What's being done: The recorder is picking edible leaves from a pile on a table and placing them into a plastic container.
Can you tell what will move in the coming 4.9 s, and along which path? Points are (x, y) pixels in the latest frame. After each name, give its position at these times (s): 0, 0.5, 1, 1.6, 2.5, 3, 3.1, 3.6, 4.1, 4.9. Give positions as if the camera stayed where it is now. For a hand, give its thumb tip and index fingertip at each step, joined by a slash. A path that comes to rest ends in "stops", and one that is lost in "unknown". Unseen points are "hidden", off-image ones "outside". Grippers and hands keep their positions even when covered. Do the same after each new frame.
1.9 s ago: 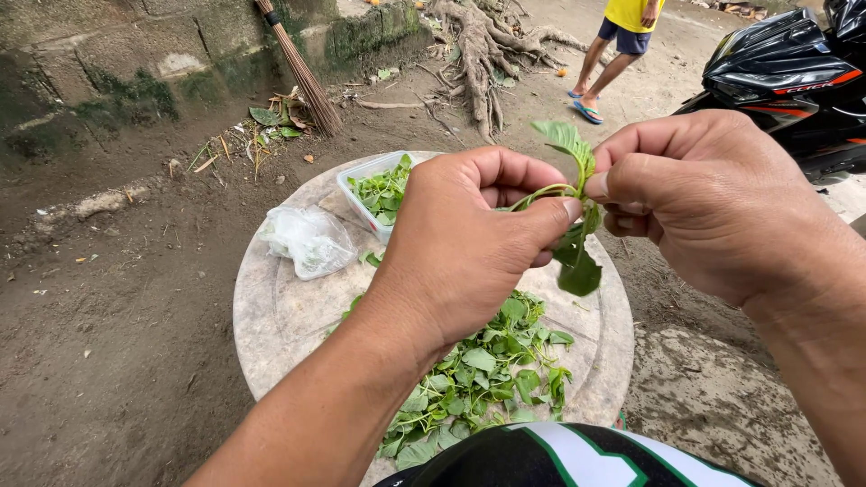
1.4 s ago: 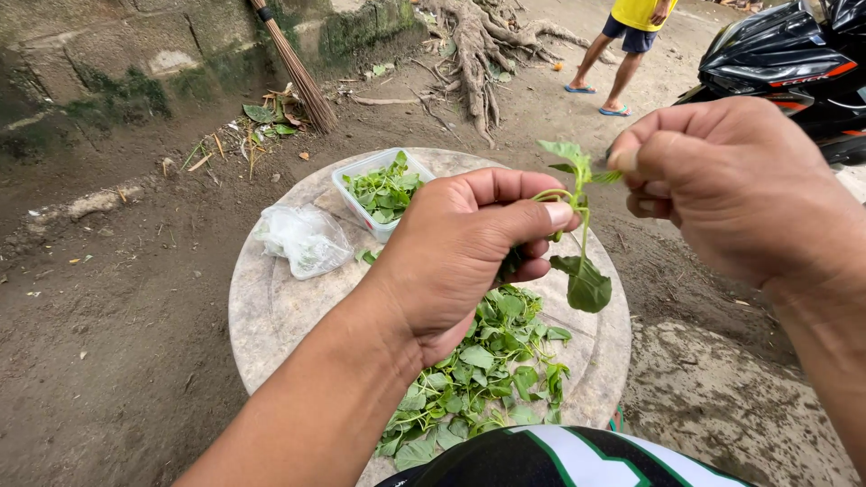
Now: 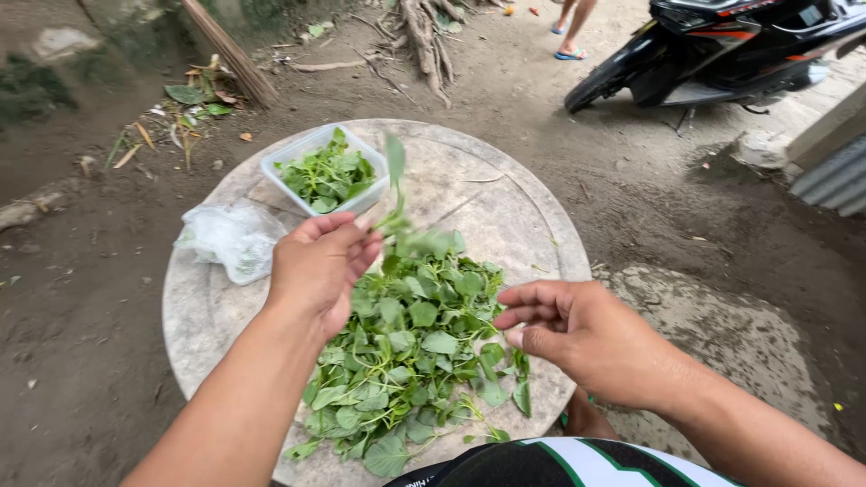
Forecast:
large green leafy sprig: (399, 216) (437, 236) (467, 255) (568, 255) (522, 276) (520, 275) (520, 271) (510, 246) (507, 242) (500, 220)
left hand: (365, 223)/(355, 216) (385, 194)/(408, 174) (436, 216)/(436, 188) (439, 198)/(466, 162) (445, 187)/(448, 165) (456, 207)/(458, 188) (457, 207)/(457, 192) (430, 184)/(429, 174) (397, 144)/(377, 178) (422, 169)/(430, 133)
right hand: (514, 342)/(495, 301) (446, 220)/(452, 196) (484, 201)/(464, 221) (534, 190)/(514, 240) (493, 190)/(495, 181) (486, 201)/(494, 224) (483, 202)/(486, 226) (529, 167)/(509, 133) (493, 193)/(495, 190) (503, 159)/(491, 181)

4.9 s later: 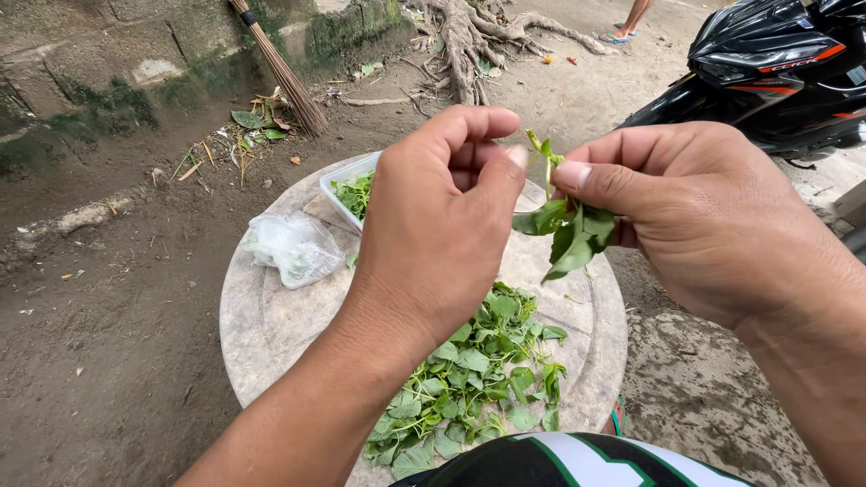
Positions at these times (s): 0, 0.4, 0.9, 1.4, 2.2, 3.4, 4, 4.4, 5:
large green leafy sprig: (563, 216) (559, 216) (570, 227) (616, 241) (578, 228) (598, 229) (565, 219) (567, 234) (562, 247)
left hand: (514, 164)/(518, 139) (510, 159)/(492, 166) (521, 152)/(509, 186) (396, 75)/(400, 114) (555, 178)/(541, 125) (537, 205)/(547, 127) (554, 195)/(546, 182) (547, 193)/(548, 192) (551, 176)/(554, 183)
right hand: (571, 166)/(557, 186) (558, 182)/(567, 178) (569, 180)/(564, 191) (611, 178)/(589, 200) (596, 177)/(576, 188) (605, 199)/(588, 182) (614, 171)/(618, 138) (574, 201)/(571, 179) (595, 193)/(591, 192)

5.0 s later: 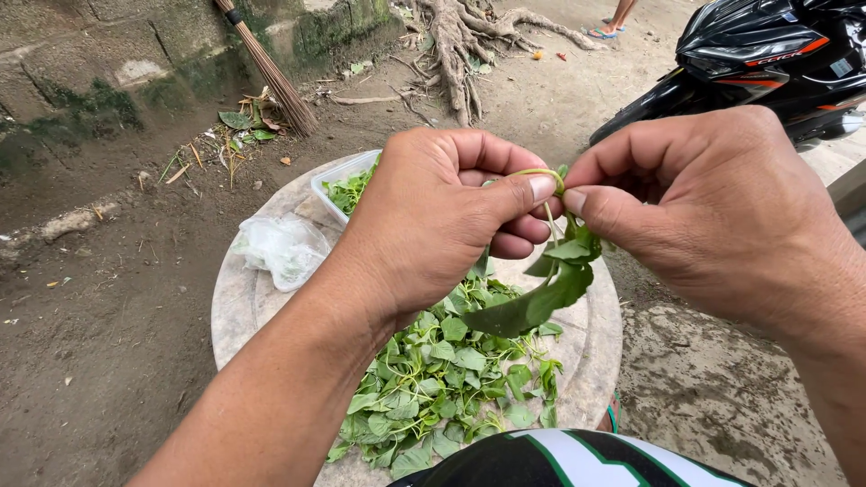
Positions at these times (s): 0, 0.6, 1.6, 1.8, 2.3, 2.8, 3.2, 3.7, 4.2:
large green leafy sprig: (558, 246) (584, 226) (586, 160) (571, 155) (586, 190) (576, 186) (569, 188) (577, 214) (568, 219)
left hand: (546, 175)/(549, 182) (553, 189)/(551, 181) (583, 192)/(574, 183) (578, 204)/(574, 189) (555, 186)/(569, 131) (537, 186)/(534, 153) (539, 192)/(534, 155) (553, 207)/(570, 169) (550, 255)/(543, 98)
right hand: (590, 191)/(585, 190) (634, 151)/(623, 182) (611, 176)/(602, 148) (618, 175)/(601, 137) (630, 185)/(608, 151) (621, 142)/(581, 191) (638, 120)/(616, 145) (624, 101)/(572, 163) (593, 132)/(589, 103)

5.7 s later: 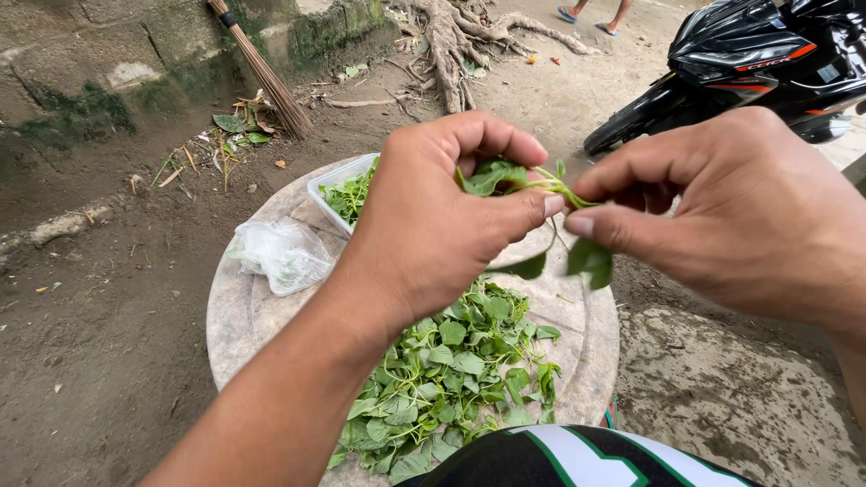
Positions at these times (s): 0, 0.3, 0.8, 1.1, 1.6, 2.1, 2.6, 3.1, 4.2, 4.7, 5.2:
large green leafy sprig: (552, 210) (559, 197) (575, 202) (575, 213) (551, 201) (555, 217) (554, 219) (510, 138) (530, 218) (552, 160) (572, 161)
left hand: (555, 195)/(538, 164) (549, 183)/(545, 163) (568, 217)/(557, 205) (546, 190)/(560, 173) (548, 200)/(536, 206) (539, 183)/(538, 220) (554, 194)/(552, 226) (487, 127)/(497, 151) (518, 175)/(507, 219) (630, 179)/(584, 134) (554, 119)/(541, 130)
right hand: (573, 217)/(586, 202) (601, 215)/(588, 225) (606, 187)/(583, 207) (596, 203)/(586, 232) (625, 167)/(592, 180) (578, 172)/(582, 154) (580, 196)/(591, 191) (578, 181)/(586, 184) (554, 212)/(550, 185) (613, 121)/(587, 147) (640, 105)/(613, 122)

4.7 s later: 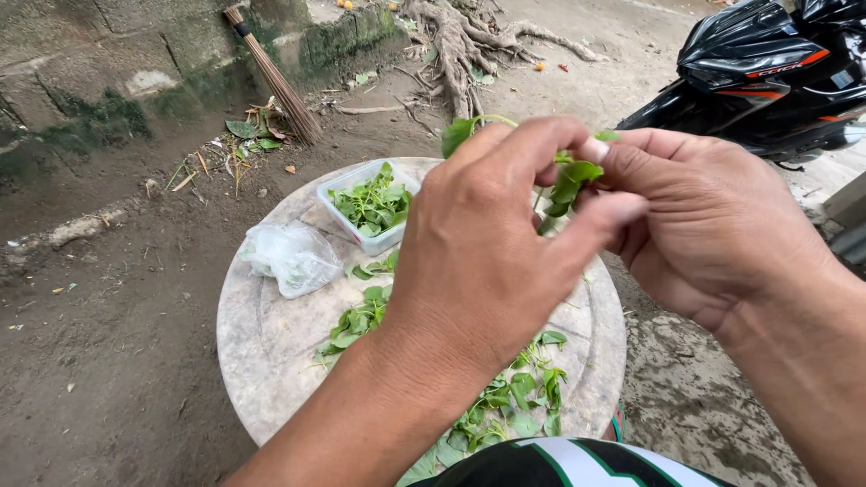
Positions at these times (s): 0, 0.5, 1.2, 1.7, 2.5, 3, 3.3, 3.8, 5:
large green leafy sprig: (552, 173) (572, 174) (573, 186) (562, 199) (392, 143) hidden hidden hidden hidden
bunch of green leaves: hidden hidden hidden hidden (386, 346) (386, 346) (386, 346) (416, 275) (450, 299)
left hand: (627, 193)/(583, 149) (553, 133)/(542, 144) (583, 137)/(581, 134) (579, 166)/(579, 152) (396, 133)/(394, 126) (391, 305)/(382, 297) (470, 410)/(466, 349) (399, 256)/(412, 248) (415, 276)/(413, 260)
right hand: (612, 135)/(587, 159) (638, 120)/(611, 136) (627, 140)/(605, 143) (593, 162)/(597, 158) (660, 226)/(628, 257) (575, 372)/(585, 381) (542, 402)/(548, 383) (576, 408)/(584, 389) (574, 379)/(575, 376)

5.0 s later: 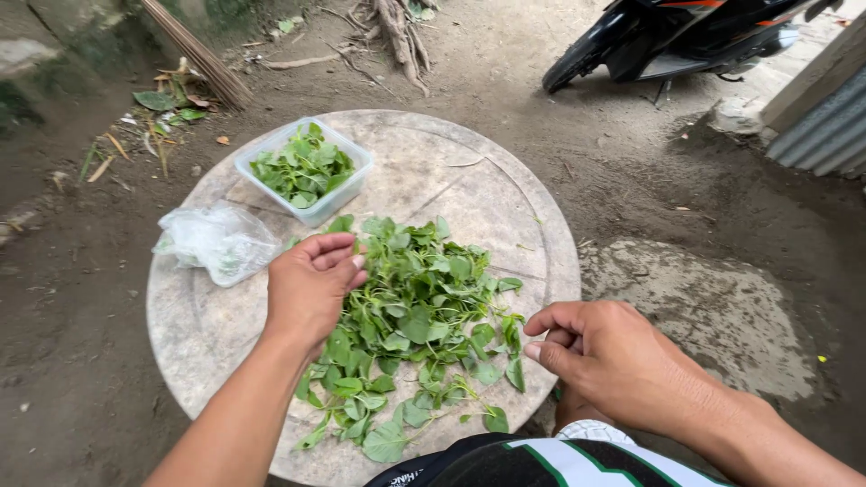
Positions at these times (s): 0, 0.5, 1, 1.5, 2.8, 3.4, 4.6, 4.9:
small green leafy sprig: (363, 250) (370, 205) (395, 198) (383, 171) (439, 171) (402, 191) hidden hidden
left hand: (357, 258)/(353, 240) (378, 235)/(293, 108) (382, 211)/(360, 128) (373, 174)/(382, 165) (441, 206)/(403, 140) (402, 210)/(398, 181) (382, 200)/(386, 202) (393, 186)/(395, 169)
right hand: (529, 351)/(532, 345) (408, 240)/(395, 217) (425, 236)/(421, 221) (451, 159)/(454, 139) (500, 181)/(504, 179) (504, 234)/(497, 182) (533, 301)/(527, 292) (477, 190)/(467, 164)

